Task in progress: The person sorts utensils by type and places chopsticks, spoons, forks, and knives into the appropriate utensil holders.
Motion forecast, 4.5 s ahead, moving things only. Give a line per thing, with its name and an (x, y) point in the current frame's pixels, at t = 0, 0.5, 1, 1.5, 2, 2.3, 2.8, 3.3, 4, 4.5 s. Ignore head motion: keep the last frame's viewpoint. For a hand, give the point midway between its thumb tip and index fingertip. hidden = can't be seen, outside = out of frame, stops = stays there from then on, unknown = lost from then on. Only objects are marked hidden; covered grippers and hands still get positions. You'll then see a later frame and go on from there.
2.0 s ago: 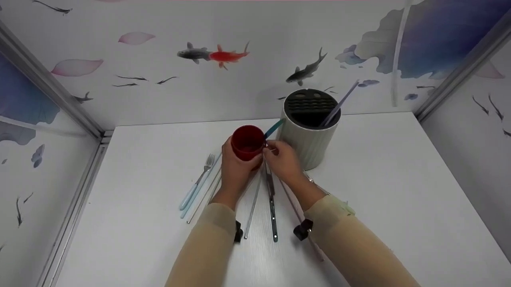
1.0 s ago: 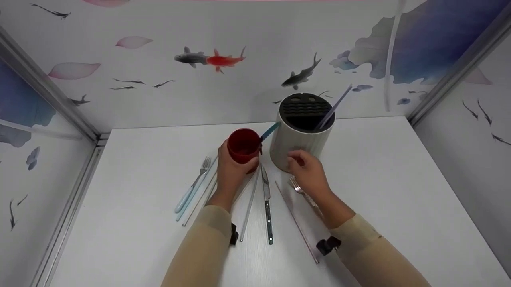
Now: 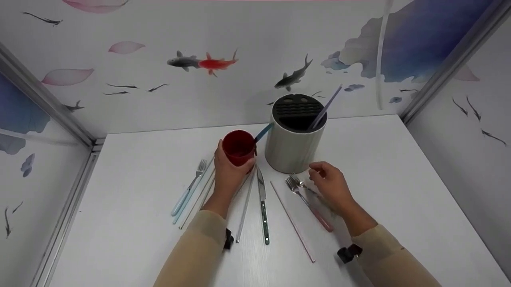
green-handled fork: (311, 191) (311, 191) (311, 191) (311, 191) (318, 195) (317, 195) (318, 195) (318, 194) (319, 196) (329, 184)
left hand: (242, 150) (245, 147) (286, 151) (290, 140) (289, 132) (289, 131) (290, 129) (288, 128) (291, 120) (291, 119)
right hand: (312, 170) (317, 183) (317, 191) (320, 196) (320, 197) (321, 196) (321, 197) (322, 197) (322, 199) (329, 186)

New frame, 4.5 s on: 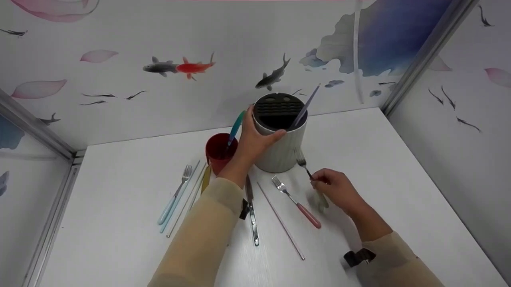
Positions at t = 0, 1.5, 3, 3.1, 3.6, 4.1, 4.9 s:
green-handled fork: (313, 181) (329, 105) (301, 116) (301, 116) (296, 121) stops
right hand: (314, 183) (325, 111) (308, 116) (308, 116) (306, 115) (307, 116) (307, 120)

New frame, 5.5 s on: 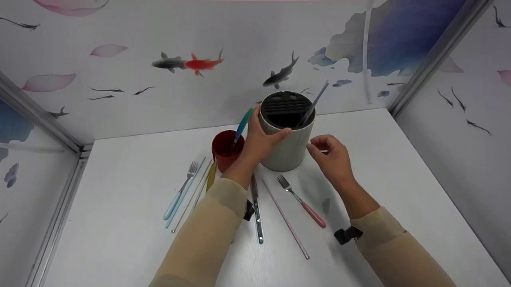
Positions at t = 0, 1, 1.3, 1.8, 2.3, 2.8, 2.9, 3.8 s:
pink-handled fork: (302, 202) (302, 202) (302, 202) (301, 203) (302, 203) (304, 202) (304, 202) (305, 188)
right hand: (313, 145) (302, 194) (302, 200) (305, 207) (307, 207) (309, 206) (308, 206) (308, 195)

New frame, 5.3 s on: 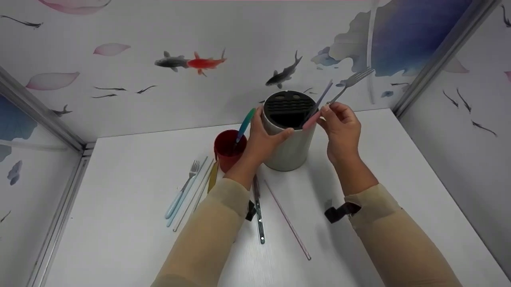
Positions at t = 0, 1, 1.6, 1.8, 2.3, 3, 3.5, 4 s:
pink-handled fork: (335, 100) (325, 104) (308, 118) stops
left hand: (280, 118) (281, 118) (280, 118) (280, 118) (280, 118) (281, 119) (280, 125) (280, 129)
right hand: (328, 107) (318, 113) (314, 119) (314, 119) (314, 119) (317, 125) (298, 163) (288, 195)

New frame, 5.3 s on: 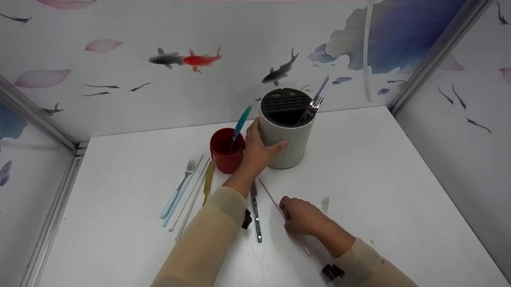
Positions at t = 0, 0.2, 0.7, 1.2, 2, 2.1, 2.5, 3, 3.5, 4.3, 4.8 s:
pink straw: (284, 217) (285, 218) (288, 220) (292, 220) (302, 203) (301, 199) (305, 174) (316, 143) (346, 95) (334, 93) (320, 102)
right hand: (287, 218) (287, 218) (290, 220) (292, 219) (305, 209) (304, 207) (305, 186) (317, 142) (335, 103) (322, 105) (314, 113)

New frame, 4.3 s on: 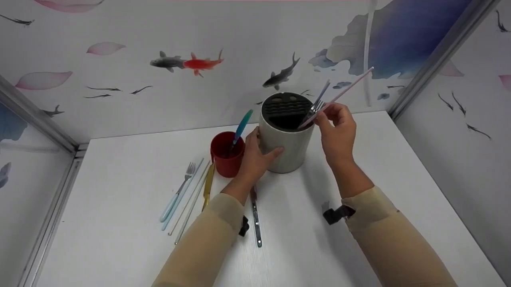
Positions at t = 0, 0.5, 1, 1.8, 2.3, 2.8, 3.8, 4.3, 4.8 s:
pink straw: (335, 98) (321, 107) (309, 113) stops
dark-handled table knife: (255, 206) (255, 206) (255, 206) (255, 206) (255, 206) (255, 206) (254, 205) (255, 207) (242, 215)
left hand: (274, 138) (274, 138) (274, 138) (274, 139) (261, 146) (235, 163) (262, 206) (259, 213) (246, 221)
right hand: (323, 110) (315, 117) (313, 123) (312, 128) (299, 143) (256, 158) (243, 148) (237, 152) (238, 155)

